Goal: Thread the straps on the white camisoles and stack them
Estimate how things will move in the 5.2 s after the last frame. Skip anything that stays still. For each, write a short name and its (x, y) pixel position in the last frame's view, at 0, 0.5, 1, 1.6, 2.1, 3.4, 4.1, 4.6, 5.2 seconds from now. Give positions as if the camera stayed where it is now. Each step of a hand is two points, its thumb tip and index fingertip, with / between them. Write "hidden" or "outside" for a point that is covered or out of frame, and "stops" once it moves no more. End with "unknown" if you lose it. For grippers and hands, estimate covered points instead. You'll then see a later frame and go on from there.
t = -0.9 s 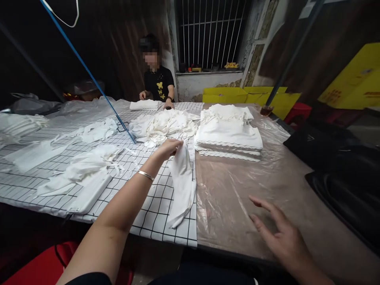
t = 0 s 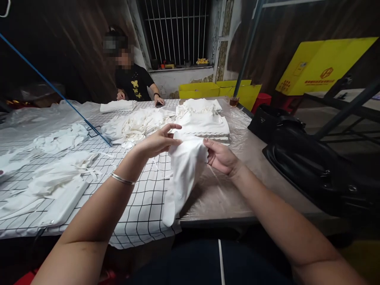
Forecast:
white camisole: (185, 170) (199, 161) (204, 150) (221, 121) (219, 160) (226, 192) (227, 190) (218, 195) (218, 196)
left hand: (181, 143)/(183, 129) (199, 130)/(200, 127) (173, 119)/(162, 121) (169, 94)/(171, 90) unknown
right hand: (197, 142)/(197, 144) (204, 140)/(202, 139) (248, 149)/(248, 149) (285, 102)/(284, 107) (272, 170)/(266, 172) (199, 185)/(198, 184) (199, 187)/(198, 186) (219, 152)/(209, 159) (211, 161)/(215, 161)

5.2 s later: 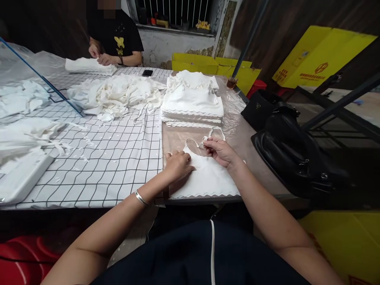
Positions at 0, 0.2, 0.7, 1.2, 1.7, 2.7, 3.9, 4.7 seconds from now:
white camisole: (204, 177) (205, 178) (207, 178) (206, 178) (207, 178) (205, 178) (199, 181) (210, 183)
left hand: (193, 168)/(188, 164) (194, 168)/(191, 167) (194, 166)/(192, 168) (194, 165)/(192, 169) (193, 165)/(191, 169) (193, 214)/(198, 189) (214, 132)/(210, 133) (226, 159)/(227, 152)
right hand: (202, 143)/(205, 144) (199, 149)/(202, 150) (194, 159)/(196, 161) (195, 161)/(197, 162) (193, 161)/(196, 162) (187, 130)/(187, 126) (224, 179)/(220, 173) (247, 174)/(237, 183)

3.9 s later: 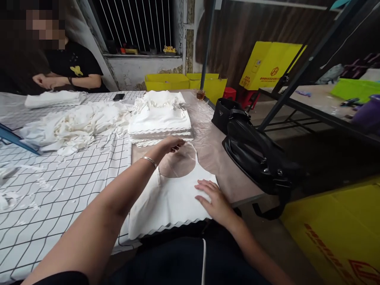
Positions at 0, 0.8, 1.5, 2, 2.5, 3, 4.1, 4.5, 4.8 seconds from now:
white camisole: (173, 202) (184, 202) (183, 203) (182, 201) (180, 200) (180, 201) (182, 199) (182, 201) (182, 202)
left hand: (185, 145)/(180, 147) (199, 171)/(200, 163) (201, 164)/(203, 167) (205, 165)/(211, 164) (196, 148)/(198, 150) (202, 172)/(201, 175) (193, 182)/(189, 179) (195, 184)/(192, 184) (194, 183)/(192, 185)
right hand: (197, 194)/(194, 188) (209, 187)/(205, 197) (197, 175)/(200, 178) (205, 175)/(206, 179) (204, 183)/(205, 183) (197, 163)/(198, 162) (195, 169)/(197, 163) (196, 177)/(195, 174) (198, 179)/(193, 180)

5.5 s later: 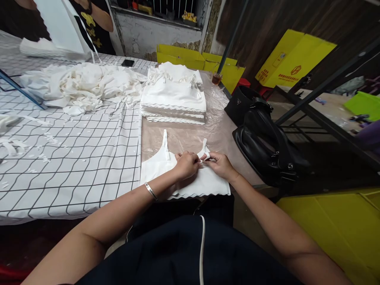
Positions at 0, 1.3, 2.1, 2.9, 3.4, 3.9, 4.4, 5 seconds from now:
white camisole: (188, 180) (187, 176) (188, 30) (174, 95) stops
white camisole: hidden hidden hidden hidden (82, 99) (123, 145) (126, 148) (164, 100)
left hand: (199, 164)/(198, 166) (147, 184)/(141, 189) (127, 11)/(131, 3) (146, 102)/(148, 95) (89, 104)/(86, 103) (122, 169)/(125, 167) (112, 121)/(102, 123) (153, 49)/(131, 45)
right hand: (202, 161)/(200, 161) (221, 178)/(230, 182) (231, 42)/(236, 35) (199, 100)/(207, 100) unknown

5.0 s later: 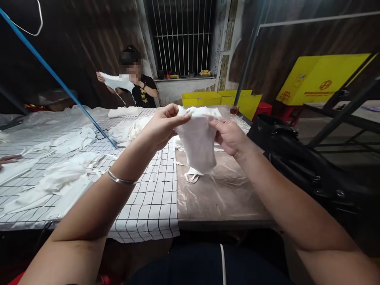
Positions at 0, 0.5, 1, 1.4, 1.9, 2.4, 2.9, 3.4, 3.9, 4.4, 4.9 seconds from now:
white camisole: (198, 140) (226, 136) (220, 152) (233, 154) (232, 163) (216, 135) (222, 168) (224, 198) (223, 198) (217, 198) (222, 199)
left hand: (194, 117)/(182, 116) (222, 126)/(217, 129) (239, 122)/(229, 127) (225, 162)/(221, 159) (187, 153)/(183, 155) (173, 114)/(169, 111) (184, 176)/(185, 183) unknown
right hand: (205, 117)/(203, 122) (233, 93)/(235, 102) (244, 129)/(245, 124) (256, 125)/(259, 122) (285, 147)/(276, 140) (268, 120)/(277, 118) (268, 174)/(269, 176) (279, 214)/(277, 217) (224, 191)/(222, 192) (195, 163)/(197, 163) (208, 118)/(205, 119)

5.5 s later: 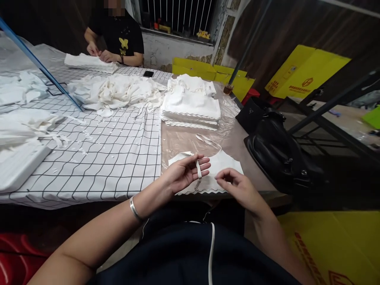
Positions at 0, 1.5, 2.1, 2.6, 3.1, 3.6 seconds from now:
white camisole: (209, 173) (203, 177) (204, 178) (205, 178) (203, 175) (201, 175)
left hand: (198, 155)/(203, 157) (193, 166)/(192, 166) (194, 166)/(191, 169) (194, 165)/(191, 168) (197, 213)/(201, 188) (195, 211)/(200, 188)
right hand: (214, 183)/(212, 181) (197, 153)/(199, 153) (197, 161)/(200, 163) (194, 161)/(196, 163) (185, 129)/(184, 129) (176, 131)/(184, 132)

